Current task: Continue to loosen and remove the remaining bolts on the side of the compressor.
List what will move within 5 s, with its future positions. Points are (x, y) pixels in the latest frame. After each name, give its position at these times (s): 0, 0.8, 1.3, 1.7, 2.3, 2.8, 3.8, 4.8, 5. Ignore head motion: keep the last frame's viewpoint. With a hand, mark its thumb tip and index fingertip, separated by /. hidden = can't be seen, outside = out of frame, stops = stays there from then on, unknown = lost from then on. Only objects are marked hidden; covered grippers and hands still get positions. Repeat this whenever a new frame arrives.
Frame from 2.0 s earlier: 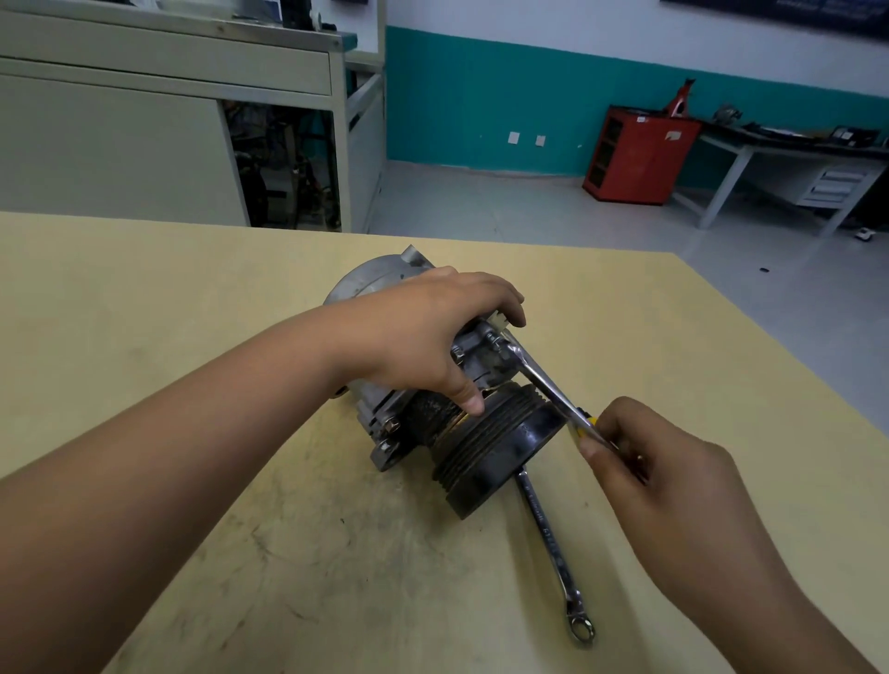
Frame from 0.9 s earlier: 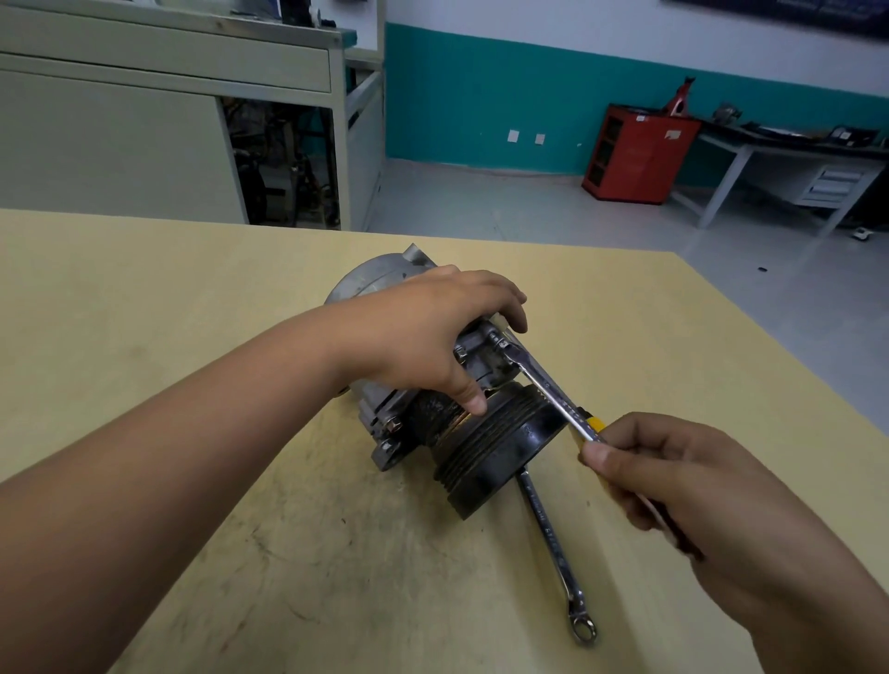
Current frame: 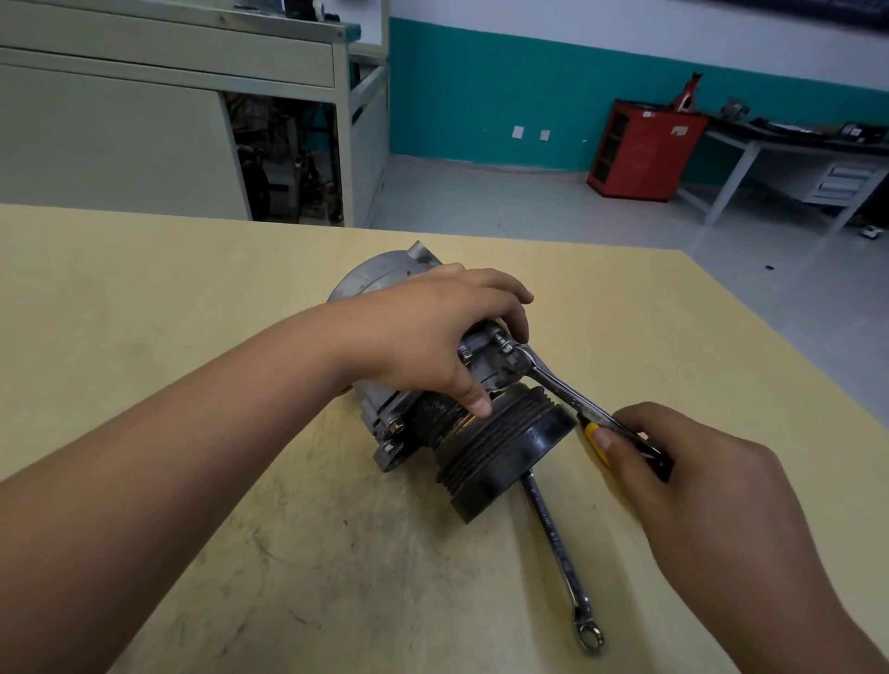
silver open-end wrench: (594, 413) (593, 457) (598, 421) (615, 429) (612, 447) (616, 454) (629, 475) (636, 486) (637, 486)
left hand: (493, 408)/(533, 337) (492, 406)/(532, 335) (495, 353)/(521, 331) (512, 350)/(519, 332) (514, 357)/(527, 336) (524, 359)/(535, 326) (522, 346)/(520, 328) (522, 343)/(513, 327) (524, 354)/(546, 297)
right hand: (595, 426)/(595, 448) (602, 492)/(586, 494) (623, 443)/(624, 460) (653, 472)/(651, 480) (605, 464)/(622, 486) (606, 471)/(622, 494) (620, 499)/(636, 521) (626, 510)/(646, 536) (626, 510)/(646, 536)

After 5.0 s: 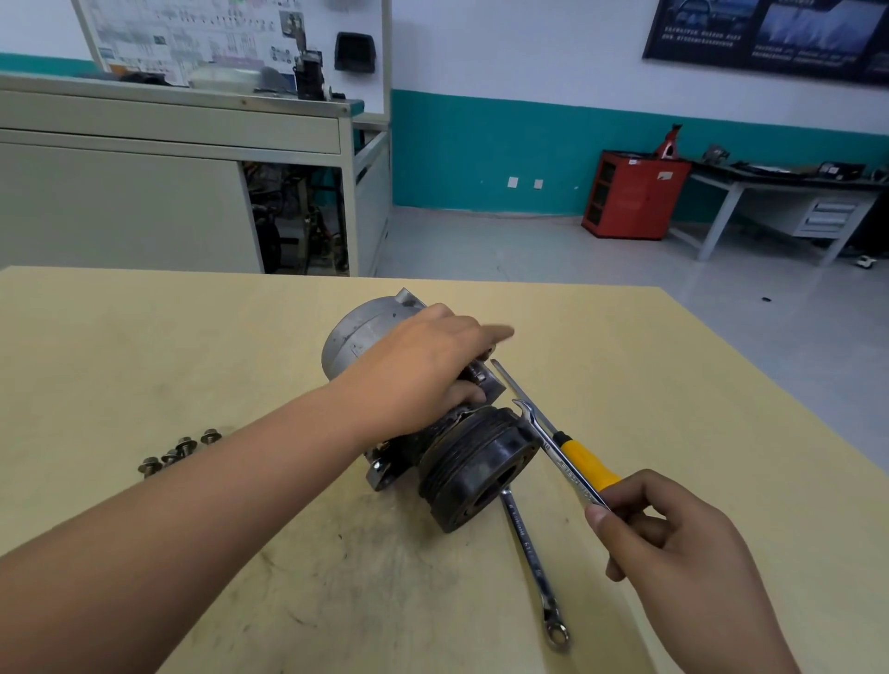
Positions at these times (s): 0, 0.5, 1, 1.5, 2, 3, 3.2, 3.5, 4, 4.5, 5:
silver open-end wrench: (586, 489) (584, 488) (566, 472) (543, 485) (517, 463) (506, 467) (505, 467) (506, 470) (506, 459) (502, 463) (536, 436)
steel flange bolt: hidden hidden (214, 480) (201, 531) hidden hidden hidden (163, 532) stops
steel flange bolt: hidden hidden (438, 381) (438, 381) (438, 381) (438, 381) (438, 381) (440, 381) (443, 379) (444, 379) (456, 373)
left hand: (492, 380)/(510, 331) (510, 393)/(500, 380) (249, 471)/(257, 466) (214, 498)/(212, 503) (226, 493)/(223, 484) (443, 400)/(424, 304) (437, 396)/(428, 309) (441, 396)/(427, 312) (441, 396)/(428, 315) stops
right hand: (580, 511)/(592, 530) (579, 515)/(593, 533) (564, 502)/(569, 503) (548, 503)/(547, 529) (523, 469)/(517, 495) (510, 473)/(485, 503) (509, 476)/(482, 500) (509, 478)/(482, 500) (510, 464)/(480, 482) (493, 467)/(509, 511) (573, 514)/(560, 483)

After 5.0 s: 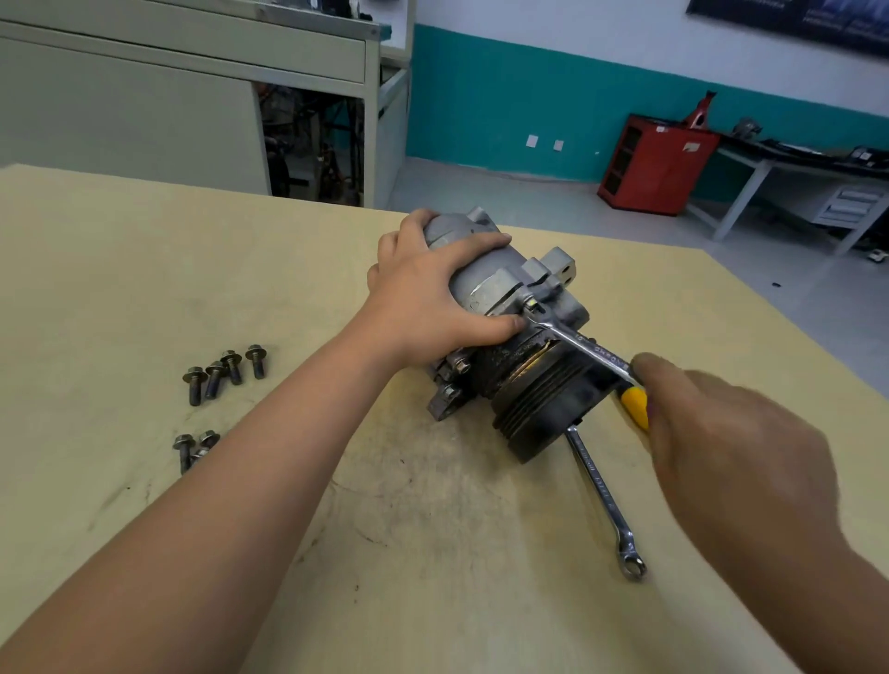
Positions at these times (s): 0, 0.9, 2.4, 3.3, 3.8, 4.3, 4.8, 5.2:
silver open-end wrench: (625, 371) (624, 385) (646, 375) (616, 375) (637, 355) (645, 344) (641, 351) (640, 388)
left hand: (525, 324)/(516, 236) (527, 322)/(514, 235) (522, 320)/(513, 234) (523, 317)/(508, 233) (523, 321)/(509, 233) (536, 325)/(511, 237) (614, 314)/(624, 389) (623, 328)/(658, 390)
right hand: (661, 454)/(653, 421) (621, 375)/(607, 437) (641, 386)/(644, 414) (611, 387)/(626, 408) (628, 363)/(655, 388) (628, 348)/(659, 363) (646, 374)/(689, 393) (643, 431)/(681, 446)

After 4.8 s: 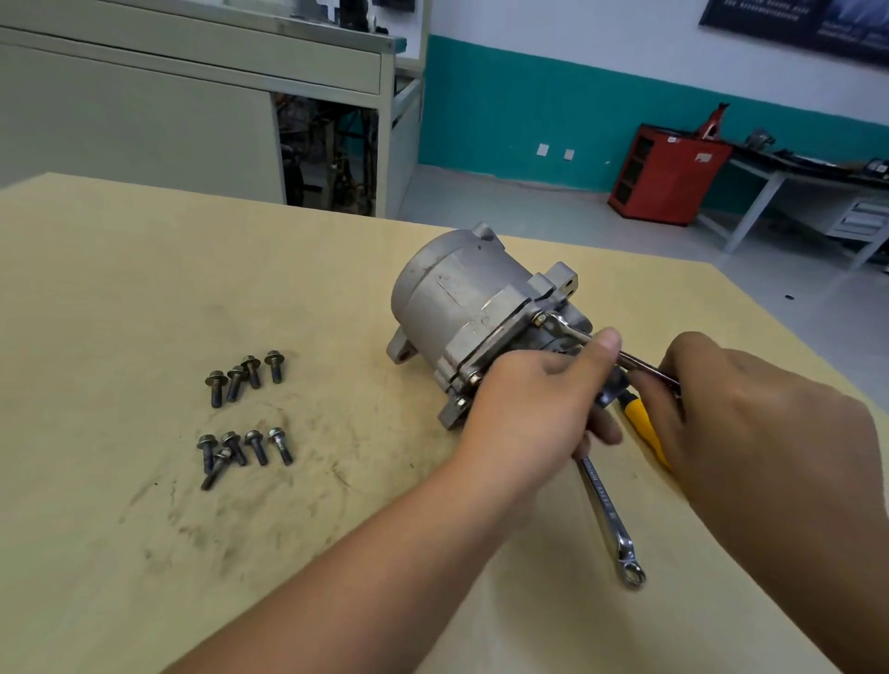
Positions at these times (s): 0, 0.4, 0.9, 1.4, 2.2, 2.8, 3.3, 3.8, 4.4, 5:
silver open-end wrench: (642, 367) (640, 402) (632, 385) (641, 378) (619, 344) (642, 357) (630, 374) (635, 393) (642, 386) (629, 395)
steel flange bolt: (540, 320) (541, 319) (542, 319) (543, 319) (524, 303) (539, 313) (546, 313) (544, 321) stops
left hand: (616, 331)/(624, 403) (625, 345)/(657, 405) (617, 331)/(625, 385) (612, 326)/(617, 372) (474, 240)/(470, 230) (504, 249)/(489, 218) (499, 254)/(485, 219) stops
right hand: (646, 389)/(687, 408) (642, 443)/(677, 458) (633, 389)/(660, 431) (633, 375)/(662, 412) (610, 336)/(640, 365) (635, 362)/(667, 395) (619, 376)/(663, 390) (638, 395)/(622, 437) (647, 381)/(637, 433) (639, 396)/(615, 416)

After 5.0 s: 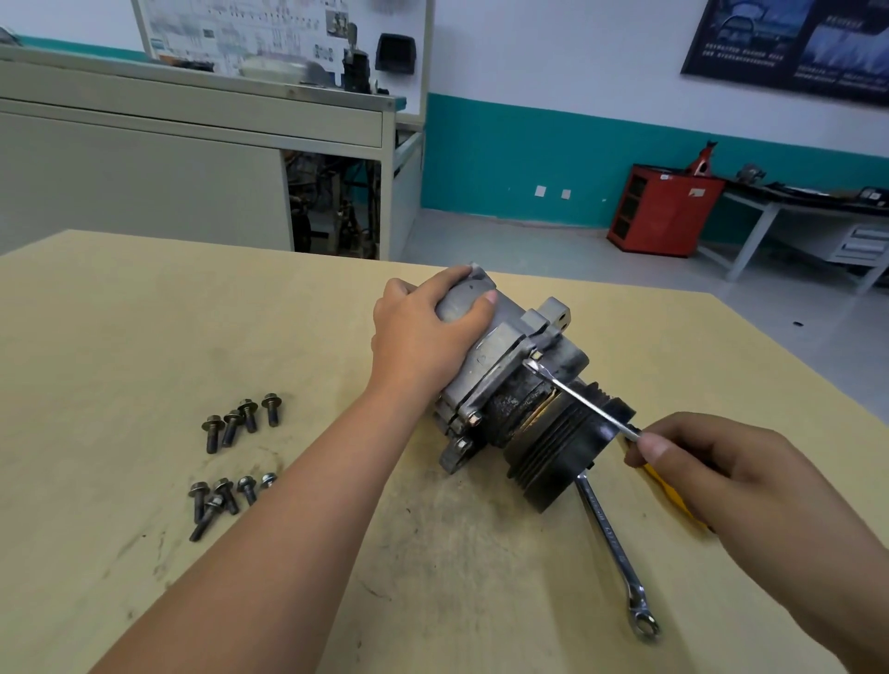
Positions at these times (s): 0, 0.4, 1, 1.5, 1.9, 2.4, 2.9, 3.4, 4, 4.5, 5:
silver open-end wrench: (625, 429) (639, 433) (639, 410) (630, 433) (627, 413) (596, 420) (637, 421) (644, 411) (639, 407) (638, 385) (638, 414)
right hand: (636, 430)/(612, 452) (649, 427)/(637, 483) (635, 402)/(628, 440) (639, 462)/(652, 472) (624, 427)/(633, 445) (594, 428)/(612, 443) (632, 417)/(641, 456) (642, 409)/(627, 417) (627, 401)/(644, 446) (621, 380)/(638, 422) (633, 418)/(637, 460)

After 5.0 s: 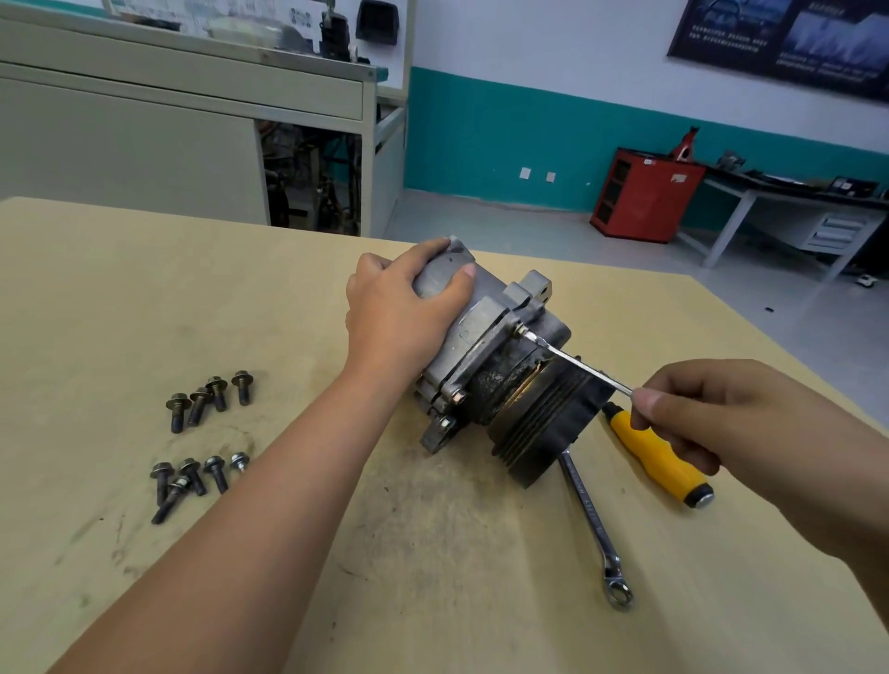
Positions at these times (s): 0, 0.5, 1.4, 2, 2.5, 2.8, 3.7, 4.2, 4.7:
silver open-end wrench: (621, 388) (618, 409) (625, 370) (635, 396) (634, 372) (620, 387) (623, 352) (621, 373) (620, 371)
left hand: (466, 259)/(452, 228) (466, 261)/(451, 227) (465, 260)/(452, 227) (463, 259)/(451, 226) (462, 265)/(433, 229) (459, 271)/(428, 231) (454, 277)/(424, 233) stops
right hand: (616, 393)/(619, 434) (600, 415)/(624, 439) (619, 372)/(636, 388) (619, 409)/(616, 433) (626, 370)/(633, 406) (599, 394)/(625, 410) (630, 356)/(631, 363) (631, 361)/(623, 384) (615, 386)/(621, 390)

